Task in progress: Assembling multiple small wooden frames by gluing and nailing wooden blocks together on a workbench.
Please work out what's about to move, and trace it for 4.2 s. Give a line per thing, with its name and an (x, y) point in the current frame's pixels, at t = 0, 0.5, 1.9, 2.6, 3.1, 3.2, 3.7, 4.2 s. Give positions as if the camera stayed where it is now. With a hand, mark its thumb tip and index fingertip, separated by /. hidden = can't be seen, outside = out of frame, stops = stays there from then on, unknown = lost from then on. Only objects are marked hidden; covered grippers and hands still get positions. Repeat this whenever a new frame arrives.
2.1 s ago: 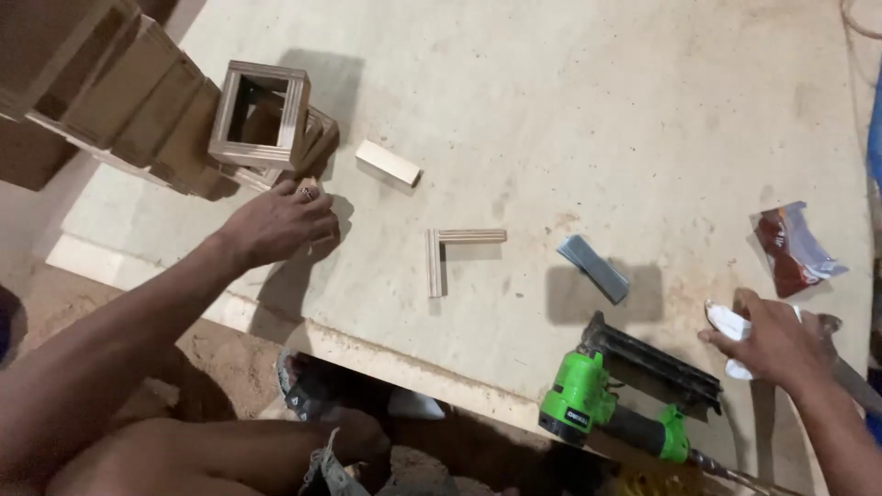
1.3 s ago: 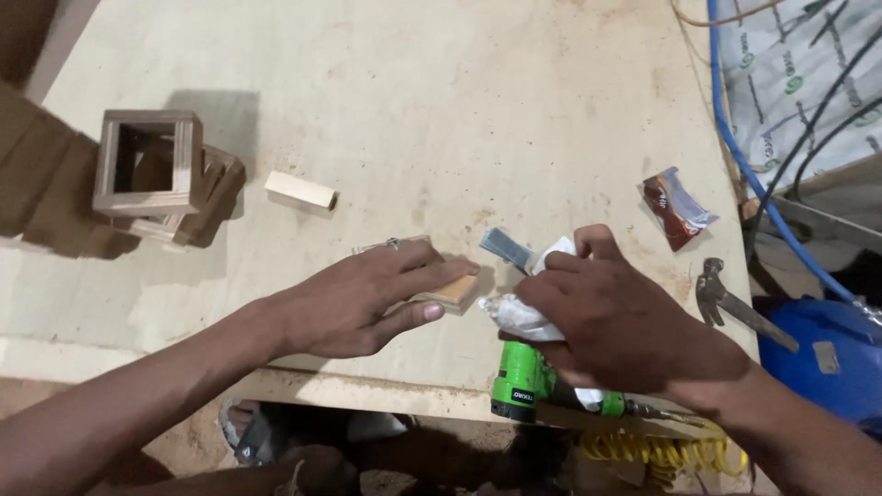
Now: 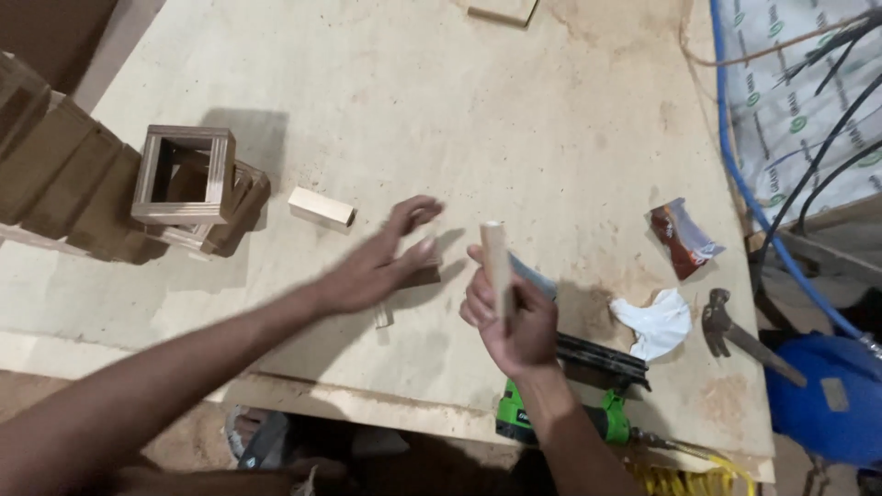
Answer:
plywood frame assembly: (400, 287) (393, 277) (397, 314) (406, 317) stops
small plywood block: (496, 276) (499, 287) (420, 321) stops
left hand: (442, 242)/(443, 200) (396, 265)/(402, 249) (412, 332)/(390, 313) (417, 342)/(418, 301) (418, 338)/(408, 314) (417, 337)/(409, 311) stops
right hand: (509, 273)/(468, 248) (517, 280)/(462, 266) (412, 336)/(414, 305) stops

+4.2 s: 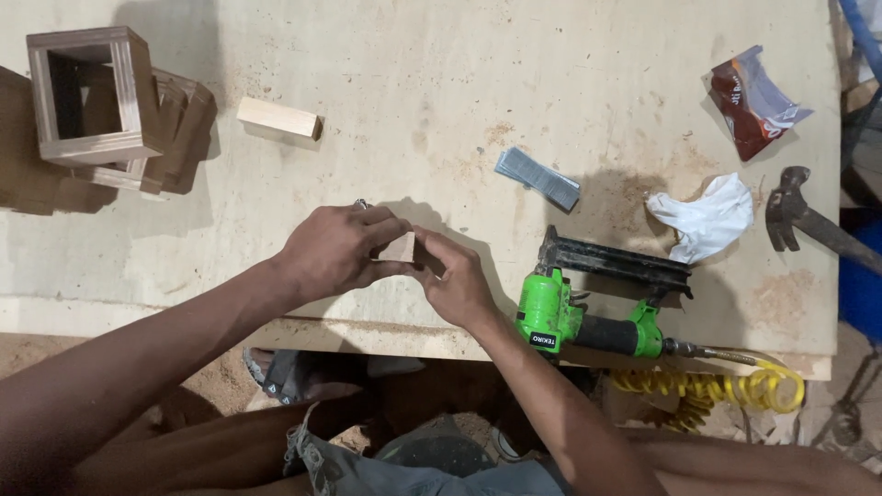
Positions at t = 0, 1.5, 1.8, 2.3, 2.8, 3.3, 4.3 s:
plywood frame assembly: (394, 249) (416, 248) (416, 248) (417, 247) (409, 249) (398, 251) (344, 223)
white glue bag: (707, 218) (707, 218) (707, 218) (707, 218) (707, 218) (707, 218) (690, 205)
green pneumatic nail gun: (593, 304) (374, 275) (347, 281) (319, 283) (428, 298) (553, 329) (567, 355)
left hand: (409, 269)/(404, 235) (417, 277)/(410, 261) (417, 277)/(415, 253) (420, 277)/(417, 248) (390, 286)/(425, 191) (385, 299)/(419, 208) (252, 204)/(296, 138)
right hand: (410, 264)/(402, 234) (487, 285)/(482, 275) (480, 286)/(473, 268) (491, 273)/(496, 262) (576, 311)/(574, 288) (586, 373)/(573, 289) (668, 220)/(675, 215)

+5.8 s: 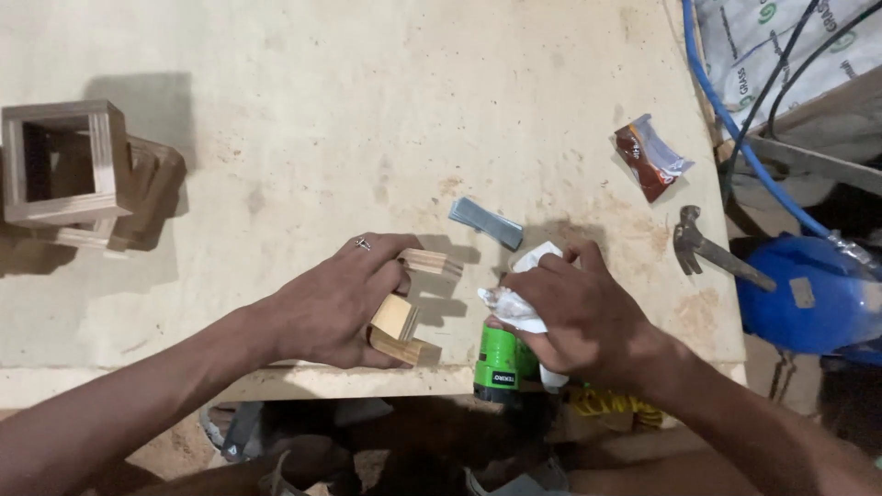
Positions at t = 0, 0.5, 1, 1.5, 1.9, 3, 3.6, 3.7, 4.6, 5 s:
plywood frame assembly: (409, 299) (437, 310) (435, 289) (419, 291) (398, 294) (365, 293) (379, 287) stops
small plywood block: (394, 317) (425, 334) (423, 307) (393, 278) (396, 264) (396, 290) stops
white glue bag: (531, 296) (541, 299) (518, 347) (612, 255) (621, 250) stops
left hand: (406, 364)/(392, 293) (430, 369)/(418, 306) (433, 359)/(418, 272) (423, 370)/(430, 259) (368, 281)/(432, 262) (372, 309)/(378, 265) (389, 307)/(382, 274) (391, 312)/(383, 274) (400, 306)/(394, 273) (397, 305)/(397, 272)
right hand: (500, 326)/(506, 289) (511, 319)/(527, 290) (525, 373)/(507, 347) (594, 247)/(620, 275) (478, 331)/(450, 232) (386, 308)/(387, 274) (400, 302)/(387, 265) (401, 302)/(388, 267) stops

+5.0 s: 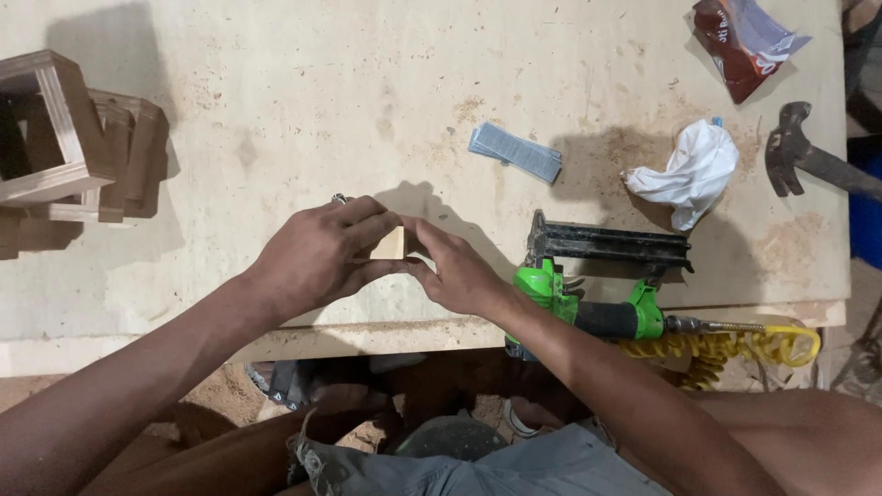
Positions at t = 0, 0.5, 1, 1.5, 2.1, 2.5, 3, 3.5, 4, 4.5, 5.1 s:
plywood frame assembly: (386, 245) (383, 245) (401, 246) (407, 246) (400, 245) (404, 243) (398, 243) (398, 242) (369, 202) (317, 215) (354, 236)
green pneumatic nail gun: (590, 287) (590, 287) (583, 289) (539, 227) (465, 207) (458, 202) (451, 197) (447, 195) (510, 215) (534, 266) (534, 266)
left hand: (402, 266)/(400, 226) (402, 265)/(401, 226) (414, 273)/(406, 231) (419, 269)/(411, 228) (415, 260)/(401, 251) (417, 261)/(401, 247) (415, 262)/(413, 246) (411, 256)/(405, 258) (395, 221)/(360, 142) (282, 172)/(255, 137) (351, 260)/(327, 241)
right hand: (410, 262)/(394, 226) (411, 273)/(409, 202) (582, 349)/(566, 262) (582, 308)/(561, 261) (499, 268)/(497, 255) (502, 266)/(492, 252) (494, 261)/(480, 241) (476, 257)/(450, 218) (544, 267)/(549, 214) (357, 313)/(391, 202) (368, 249)/(379, 235)

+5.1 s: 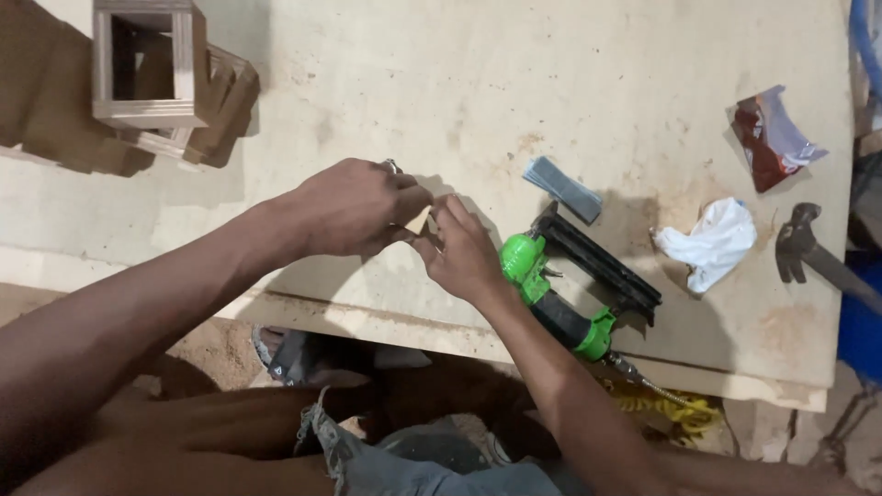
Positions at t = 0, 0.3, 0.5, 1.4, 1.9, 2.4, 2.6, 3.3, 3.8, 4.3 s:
plywood frame assembly: (416, 223) (419, 219) (418, 219) (421, 214) (429, 217) (425, 216) (427, 219) (424, 218) (425, 218) (368, 210)
green pneumatic nail gun: (572, 287) (572, 287) (572, 287) (546, 272) (579, 253) (514, 183) (517, 183) (501, 180) (518, 176) (579, 282)
left hand: (412, 243)/(397, 221) (419, 241)/(388, 217) (422, 241)/(390, 217) (419, 236)/(399, 217) (421, 229)/(404, 217) (424, 233)/(413, 213) (422, 233)/(412, 213) (425, 230)/(406, 217) (421, 239)/(410, 211) (395, 178)/(395, 172)
right hand: (421, 240)/(433, 229) (426, 231)/(432, 223) (427, 236)/(427, 229) (508, 301)/(558, 231) (587, 299)/(597, 278) (528, 252)/(508, 233) (528, 249)/(514, 232) (515, 252)/(501, 220) (519, 243)/(498, 194) (589, 325)/(598, 256)

